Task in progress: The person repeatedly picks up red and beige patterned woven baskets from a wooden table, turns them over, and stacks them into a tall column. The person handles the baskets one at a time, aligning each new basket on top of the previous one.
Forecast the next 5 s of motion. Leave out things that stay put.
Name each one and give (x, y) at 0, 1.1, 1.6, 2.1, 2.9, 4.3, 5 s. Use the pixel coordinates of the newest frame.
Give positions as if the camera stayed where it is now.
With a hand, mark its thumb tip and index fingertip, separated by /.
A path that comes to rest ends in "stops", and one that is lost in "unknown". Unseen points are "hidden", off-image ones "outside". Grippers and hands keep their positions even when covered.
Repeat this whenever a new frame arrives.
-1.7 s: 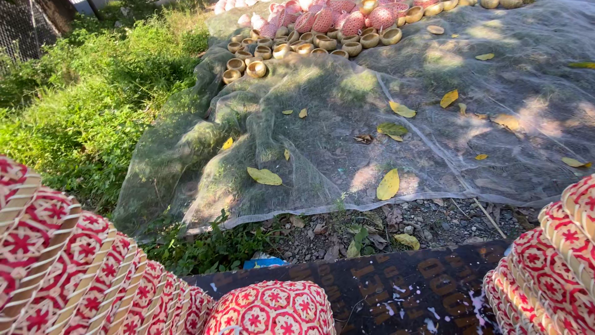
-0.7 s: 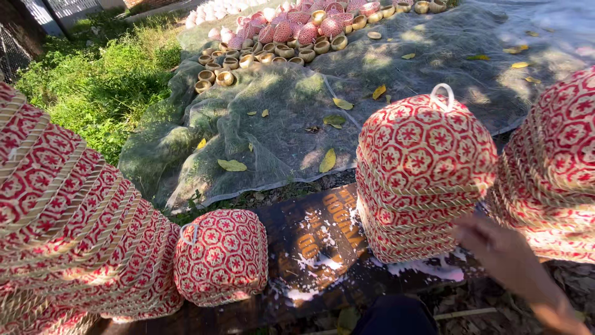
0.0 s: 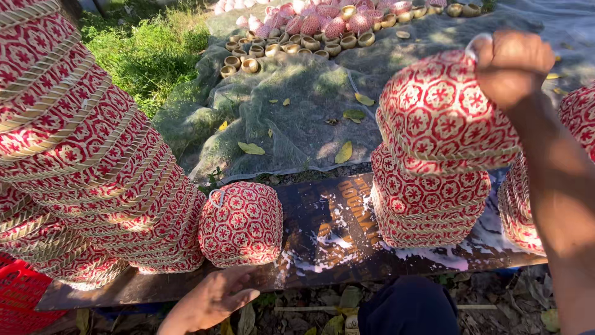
red and beige woven basket: hidden (296, 178) (293, 192) (309, 185) (320, 230) (323, 232) (310, 179)
red and beige woven basket: (448, 107) (420, 70) (437, 149) (381, 160) stops
left hand: (258, 289)/(256, 268) (269, 202)/(271, 193) (247, 230)/(256, 216) (243, 225)/(246, 215) (277, 239)/(267, 209) (281, 245)/(280, 210) (257, 205)/(237, 188)
right hand: (485, 52)/(493, 61) (487, 5)/(486, 3) (360, 164)/(367, 147) (331, 183)/(333, 181) (317, 269)/(316, 260) (317, 252)/(298, 216) (316, 226)/(310, 208)

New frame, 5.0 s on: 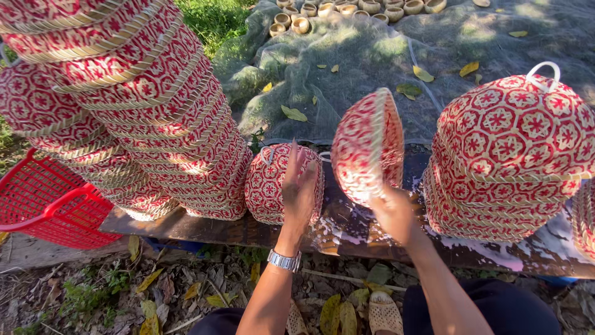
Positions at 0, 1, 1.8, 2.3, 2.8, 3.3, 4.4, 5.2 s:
red and beige woven basket: (368, 149) (313, 148) (277, 165) (277, 165) (277, 167) (276, 170) stops
red and beige woven basket: (516, 130) (516, 130) (516, 130) (516, 130) (516, 130) (516, 130) (524, 117) (344, 157)
left hand: (315, 167)/(294, 146) (293, 185)/(251, 172) (263, 191)/(234, 185) (261, 191)/(230, 186) (266, 195)/(238, 183) (268, 197)/(236, 187) (334, 233)/(330, 210) (296, 191)/(312, 176)
right hand: (367, 198)/(364, 179) (371, 119)/(350, 125) (310, 131)/(308, 132) (308, 135)/(311, 125) (293, 157)/(298, 133) (291, 181)/(306, 140) (583, 66)/(590, 70) (412, 139)/(427, 105)

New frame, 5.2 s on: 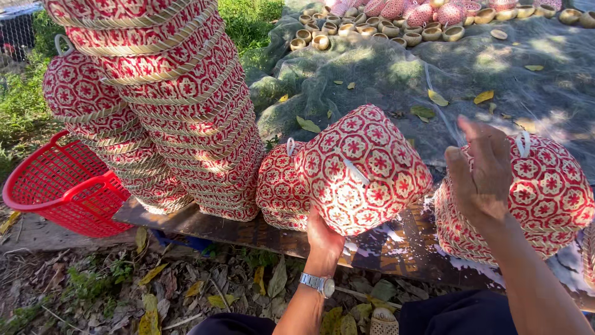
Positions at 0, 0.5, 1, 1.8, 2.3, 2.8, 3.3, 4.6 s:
red and beige woven basket: (364, 170) (373, 173) (361, 177) (376, 214) (378, 227) (376, 224) (378, 207) (367, 114)
left hand: (315, 199)/(332, 185) (319, 195)/(334, 187) (288, 179)/(306, 160) (337, 197)/(334, 187) (347, 212)/(337, 193) (340, 210)/(331, 191) (337, 202)/(322, 182) (306, 173)/(285, 153)
right hand: (440, 158)/(456, 127) (436, 163)/(427, 159) (397, 242)/(392, 235) (358, 236)/(367, 208) (362, 248)/(364, 215) (377, 229)/(378, 206) (378, 207)/(372, 189) (433, 149)/(425, 130)

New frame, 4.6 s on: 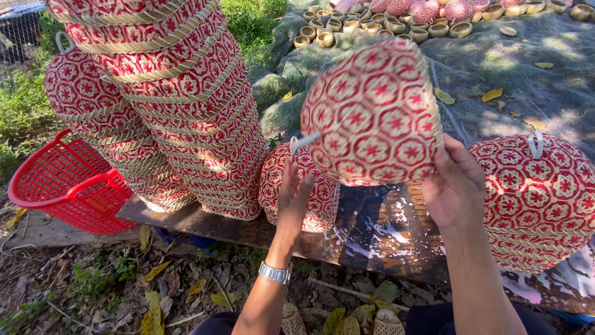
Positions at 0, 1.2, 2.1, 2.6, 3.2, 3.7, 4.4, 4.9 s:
red and beige woven basket: (374, 114) (295, 162) (295, 168) stops
red and beige woven basket: (532, 186) (532, 186) (523, 157) (414, 180) (405, 175) (390, 215) (393, 227) (391, 212)
left hand: (309, 173)/(288, 152) (258, 168)/(250, 166) (359, 211)/(346, 186) (357, 191)/(374, 180) (326, 186)/(335, 182) (351, 202)/(343, 177) (349, 221)/(356, 195) (343, 205)/(346, 176)
right hand: (443, 150)/(434, 130) (332, 181)/(330, 173) (582, 114)/(590, 126) (464, 134)/(467, 152) (453, 177)/(447, 172) (360, 272)/(366, 260) (366, 251)/(367, 221) (373, 246)/(376, 229)

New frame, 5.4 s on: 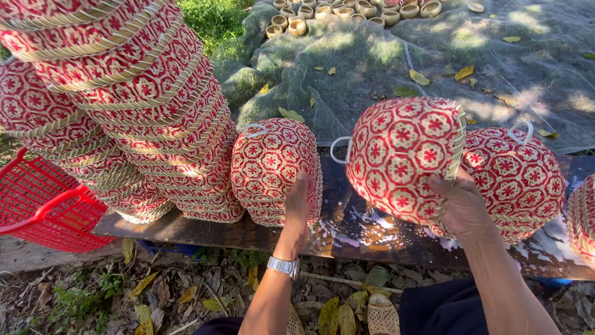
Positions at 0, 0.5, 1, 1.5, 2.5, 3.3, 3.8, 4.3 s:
red and beige woven basket: (406, 158) (385, 181) (328, 126) (266, 139) (268, 154) (274, 157) stops
red and beige woven basket: (509, 177) (509, 177) (509, 177) (509, 177) (509, 177) (491, 178) (502, 155) (544, 131)
left hand: (303, 172)/(304, 166) (315, 193)/(333, 186) (284, 156)/(266, 136) (226, 151)/(215, 149) (249, 177)/(236, 150) (344, 204)/(337, 180) (388, 196)/(395, 208) (345, 194)/(359, 196)
right hand: (433, 180)/(426, 160) (451, 174)/(427, 163) (392, 130)/(378, 112) (299, 125)/(311, 116) (296, 155)/(306, 136) (521, 121)/(531, 131) (571, 95)/(577, 106) outside

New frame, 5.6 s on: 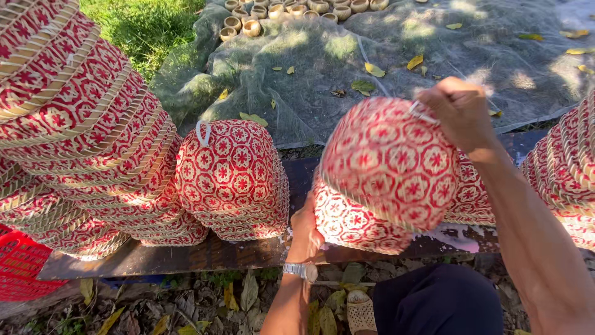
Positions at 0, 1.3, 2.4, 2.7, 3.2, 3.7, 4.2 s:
red and beige woven basket: (392, 160) (469, 165) stops
red and beige woven basket: (358, 221) (358, 162) (350, 209) (352, 210) (348, 210) (348, 209) (351, 167)
left hand: (309, 191)/(321, 198) (289, 198)/(294, 191) (309, 221)/(296, 189) (308, 221)/(300, 189) (307, 223)/(297, 188) (307, 223)/(297, 191) (322, 188)/(293, 171)
right hand: (424, 93)/(425, 101) (382, 165)/(385, 162) (332, 234)/(331, 216) (332, 234)/(326, 207) (335, 237)/(330, 204) (330, 234)/(319, 201) (327, 229)/(329, 217)

